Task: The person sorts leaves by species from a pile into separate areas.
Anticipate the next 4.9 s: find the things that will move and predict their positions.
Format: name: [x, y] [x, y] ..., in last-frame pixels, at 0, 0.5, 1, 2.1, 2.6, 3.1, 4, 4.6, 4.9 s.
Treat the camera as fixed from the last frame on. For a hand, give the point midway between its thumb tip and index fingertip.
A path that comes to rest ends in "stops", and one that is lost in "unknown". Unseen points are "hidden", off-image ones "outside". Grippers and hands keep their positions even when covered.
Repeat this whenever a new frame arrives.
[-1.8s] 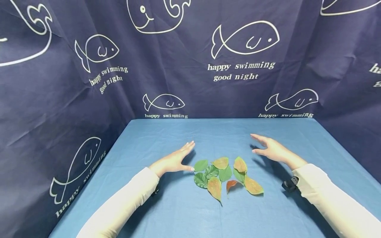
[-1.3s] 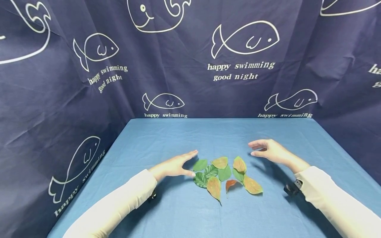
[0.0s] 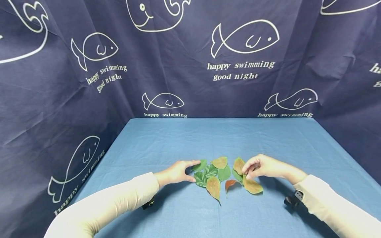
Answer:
small yellow-orange leaf: [239, 165] [239, 166] [246, 168] [251, 165] [250, 161] [247, 157] [248, 148] [247, 144] [246, 140]
right hand: [249, 176] [248, 180] [247, 177] [244, 158] [244, 150] [245, 146] [249, 137] [250, 135] [251, 132]

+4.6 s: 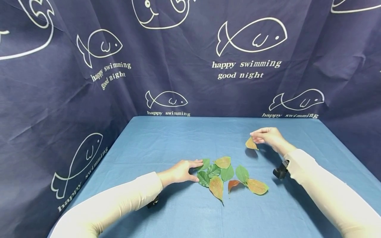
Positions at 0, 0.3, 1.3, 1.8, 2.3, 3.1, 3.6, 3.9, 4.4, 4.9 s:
small yellow-orange leaf: [251, 144] [250, 140] [249, 133] [251, 132] stops
right hand: [254, 135] [255, 133] [256, 128] [259, 127] [260, 127] [261, 126] [262, 126] [264, 125] [264, 124] [262, 121]

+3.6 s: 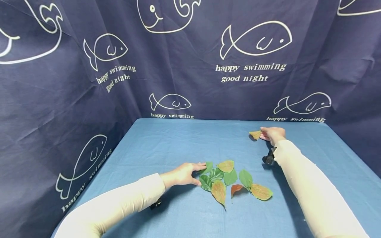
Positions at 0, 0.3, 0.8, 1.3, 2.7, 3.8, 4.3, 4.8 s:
right hand: [266, 130] [268, 129] [268, 128] [266, 125] [261, 124] [251, 139] [244, 143] [236, 152]

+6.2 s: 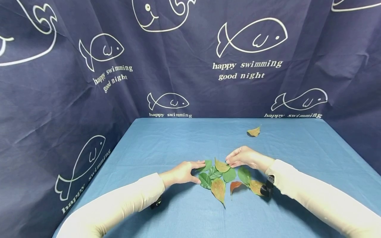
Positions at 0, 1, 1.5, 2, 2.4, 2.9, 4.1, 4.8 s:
yellow-green leaf: [222, 167] [222, 167] [223, 166] [222, 162] [223, 157] [226, 151] [236, 139] [243, 134]
right hand: [230, 162] [230, 164] [231, 162] [231, 158] [231, 155] [236, 149] [245, 140] [254, 134]

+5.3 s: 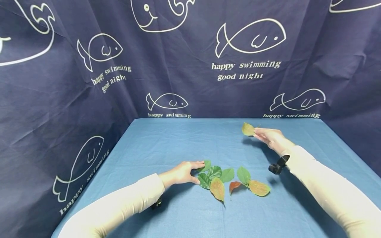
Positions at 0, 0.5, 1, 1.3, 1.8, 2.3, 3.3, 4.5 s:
yellow-green leaf: [248, 130] [257, 128] [264, 132] [266, 132] stops
right hand: [259, 131] [268, 130] [276, 132] [279, 133] [281, 133] [280, 133] [286, 133] [282, 137]

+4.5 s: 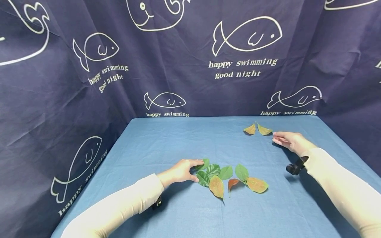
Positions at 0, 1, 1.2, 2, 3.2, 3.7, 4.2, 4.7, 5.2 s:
right hand: [279, 134] [272, 139] [270, 140] [267, 152] [263, 163] [262, 171] [262, 178] [263, 181] [264, 182]

